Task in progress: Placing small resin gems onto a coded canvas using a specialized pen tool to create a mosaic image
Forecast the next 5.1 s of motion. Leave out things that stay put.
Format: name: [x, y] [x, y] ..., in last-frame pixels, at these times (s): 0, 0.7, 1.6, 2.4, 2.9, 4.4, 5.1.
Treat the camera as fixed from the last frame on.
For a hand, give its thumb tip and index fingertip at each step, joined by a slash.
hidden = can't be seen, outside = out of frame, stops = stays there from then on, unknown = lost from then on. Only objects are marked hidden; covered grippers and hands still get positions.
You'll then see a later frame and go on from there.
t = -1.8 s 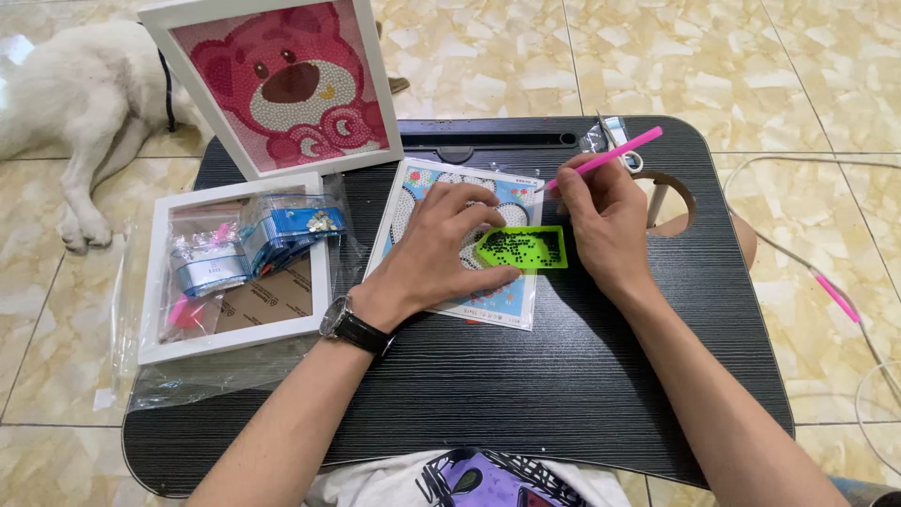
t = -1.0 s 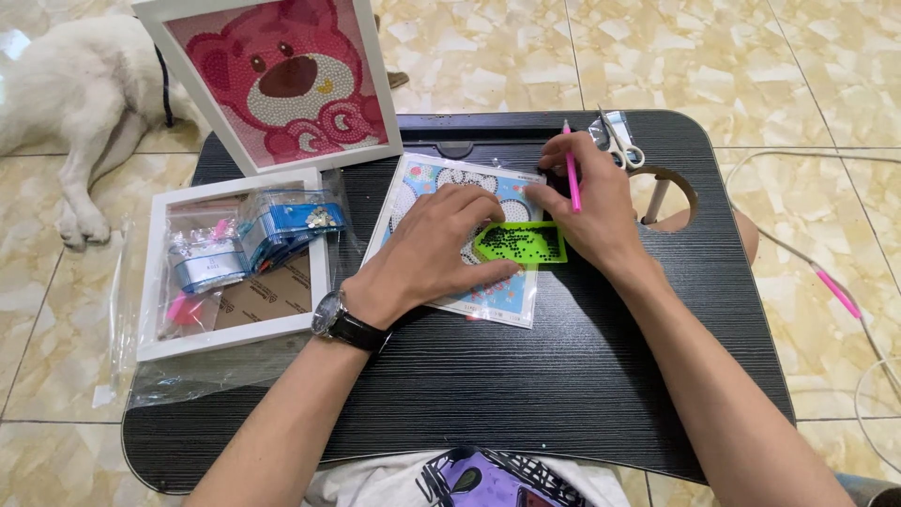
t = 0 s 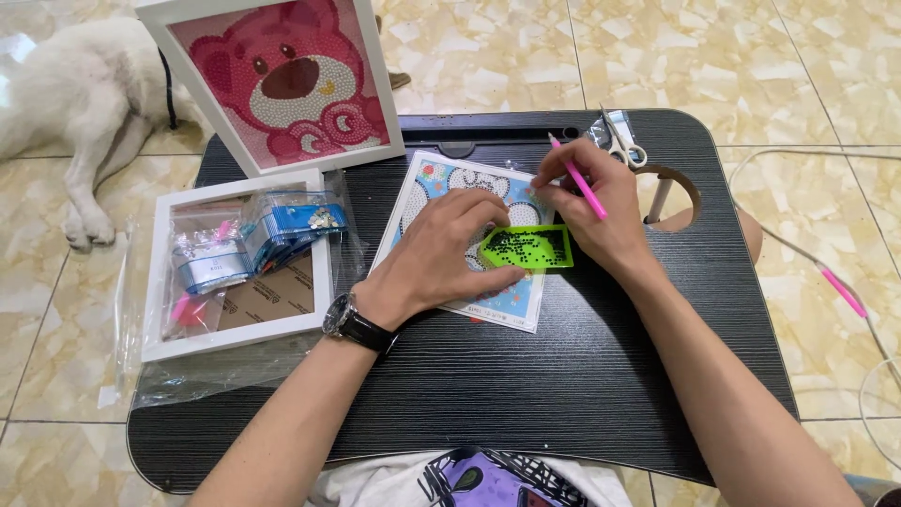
pink diamond painting pen: [577, 177] [581, 184] [583, 191] [583, 188] [583, 146] [595, 154] [606, 152]
green tray of black gems: [528, 248] [527, 247] [527, 245] [525, 241] [523, 234] [521, 227] [518, 225]
left hand: [524, 271]/[508, 228] [522, 270]/[509, 224] [527, 270]/[509, 223] [525, 266]/[502, 225] [523, 262]/[498, 218] [525, 249]/[496, 219] [519, 253]/[497, 204]
right hand: [536, 190]/[538, 170] [534, 202]/[535, 187] [533, 213]/[535, 199] [539, 207]/[535, 188] [559, 164]/[548, 158] [565, 169]/[567, 175] [578, 160]/[579, 170]

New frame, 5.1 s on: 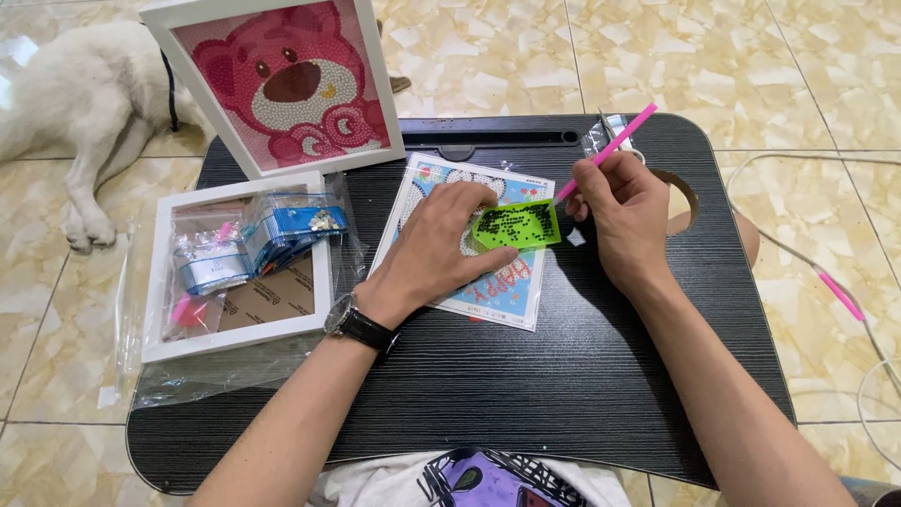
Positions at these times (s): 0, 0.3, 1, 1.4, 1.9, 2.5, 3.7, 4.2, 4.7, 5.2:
left hand: [518, 254]/[496, 206] [517, 247]/[499, 198] [523, 253]/[487, 216] [518, 245]/[492, 197] [517, 250]/[497, 205] [498, 237]/[483, 211] [517, 254]/[494, 195] [509, 245]/[490, 200] stops
right hand: [576, 163]/[577, 172] [576, 162]/[578, 170] [578, 161]/[579, 171] [577, 162]/[579, 172] [565, 171]/[563, 167] [567, 168]/[566, 167] [578, 161]/[570, 161] [591, 159]/[585, 166] [573, 192]/[574, 173] [569, 195]/[572, 179]

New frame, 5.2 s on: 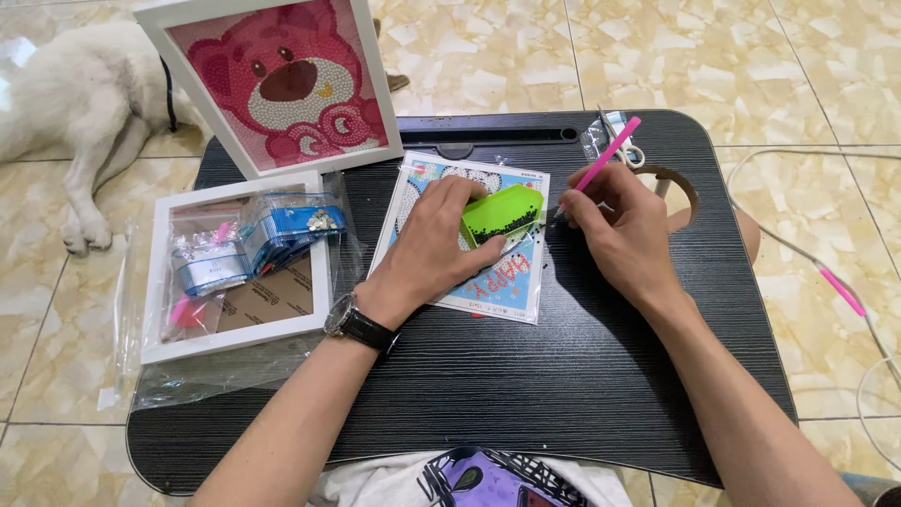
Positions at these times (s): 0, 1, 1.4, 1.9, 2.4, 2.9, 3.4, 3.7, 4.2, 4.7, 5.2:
pink diamond painting pen: [597, 168] [595, 170] [590, 170] [584, 172] [604, 169] [589, 172] [590, 173] [602, 158] [560, 122] [549, 127] [545, 127]
small scrap of plastic film: hidden hidden [557, 256] [553, 256] [573, 253] [559, 254] [560, 257] [568, 241] hidden hidden hidden
right hand: [568, 193]/[571, 177] [565, 194]/[570, 182] [549, 204]/[558, 189] [543, 203]/[551, 191] [569, 188]/[572, 184] [551, 200]/[558, 190] [549, 198]/[556, 191] [561, 178]/[567, 173] [517, 138]/[526, 132] [508, 149]/[518, 139] [506, 148]/[515, 138]

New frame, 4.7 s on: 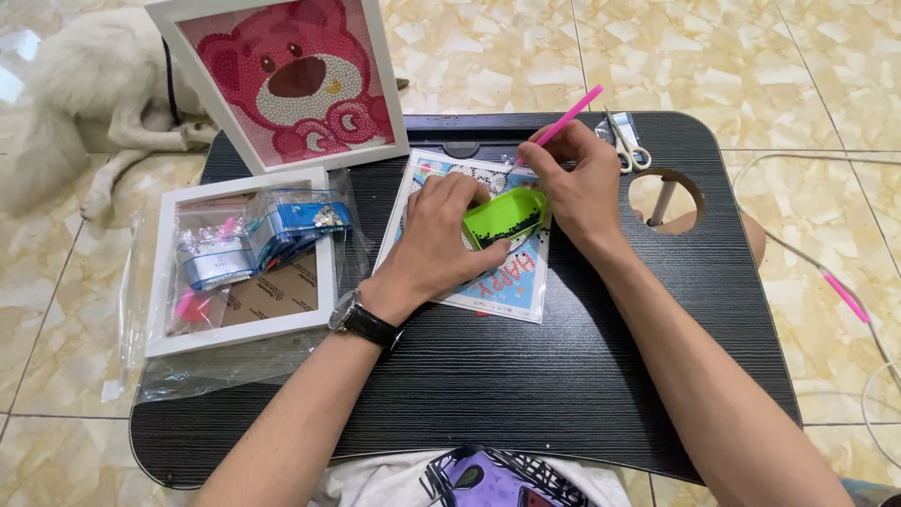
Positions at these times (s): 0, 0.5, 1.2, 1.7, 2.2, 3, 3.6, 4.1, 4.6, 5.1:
pink diamond painting pen: [558, 127] [553, 127] [548, 129] [571, 125] [599, 178] [589, 185] [594, 188] [592, 194] [625, 182] [582, 189]
small scrap of plastic film: hidden hidden hidden hidden [566, 258] [562, 261] [567, 263] [563, 271] [582, 263] [589, 251]
right hand: [516, 148]/[526, 139] [514, 147]/[523, 138] [511, 150]/[520, 140] [527, 141]/[537, 133] [561, 202]/[570, 195] [546, 208]/[557, 201] [555, 208]/[565, 204] [544, 215]/[557, 209] [579, 194]/[587, 189] [586, 195]/[589, 178]

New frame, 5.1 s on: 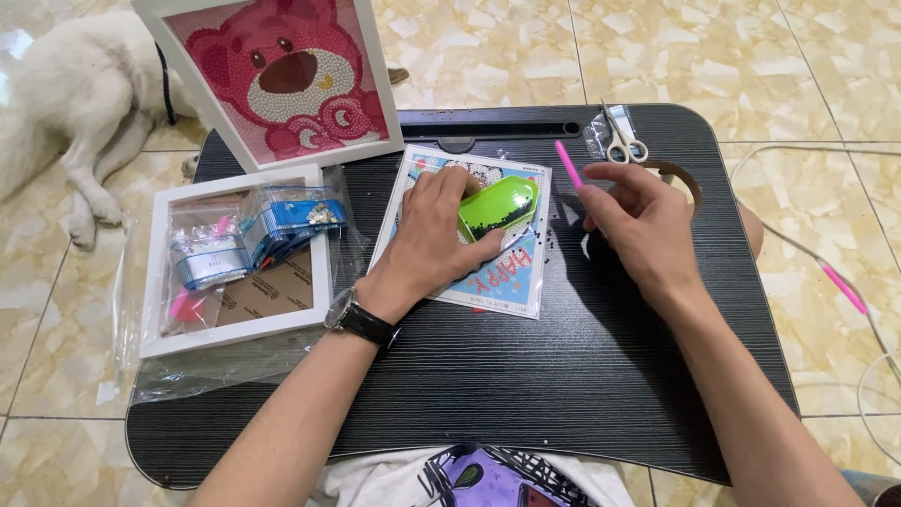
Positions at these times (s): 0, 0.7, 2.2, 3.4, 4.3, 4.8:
pink diamond painting pen: [577, 183] [561, 201] stops
right hand: [581, 190]/[584, 172] [569, 215]/[577, 196] [551, 211]/[553, 204] [519, 198]/[526, 183] [544, 247]/[534, 238] [507, 199]/[509, 194]

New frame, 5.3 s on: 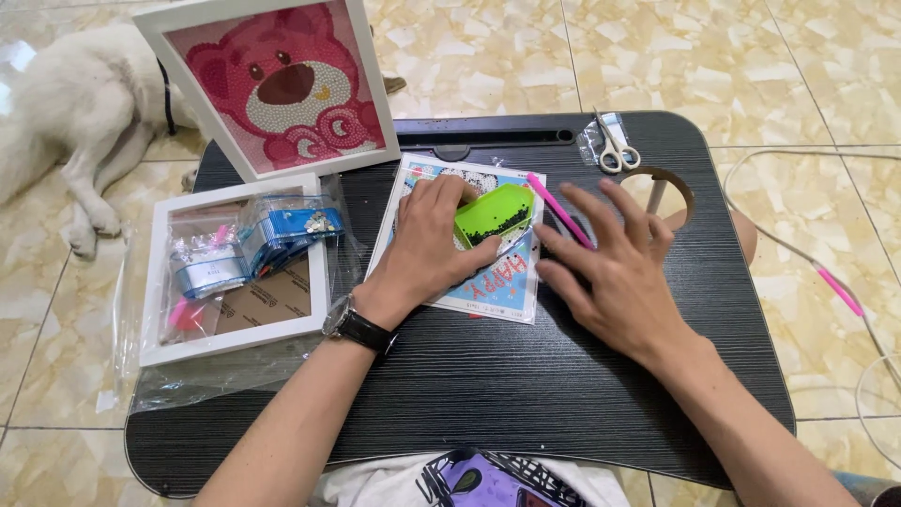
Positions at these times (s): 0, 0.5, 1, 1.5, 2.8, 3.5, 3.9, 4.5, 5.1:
right hand: [538, 264]/[538, 237] [543, 238]/[536, 218] [513, 200]/[514, 196] [534, 266]/[531, 253] [511, 254]/[508, 250] [503, 205]/[501, 202] [537, 216]/[537, 212] [524, 238]/[519, 235] [537, 205]/[540, 199]

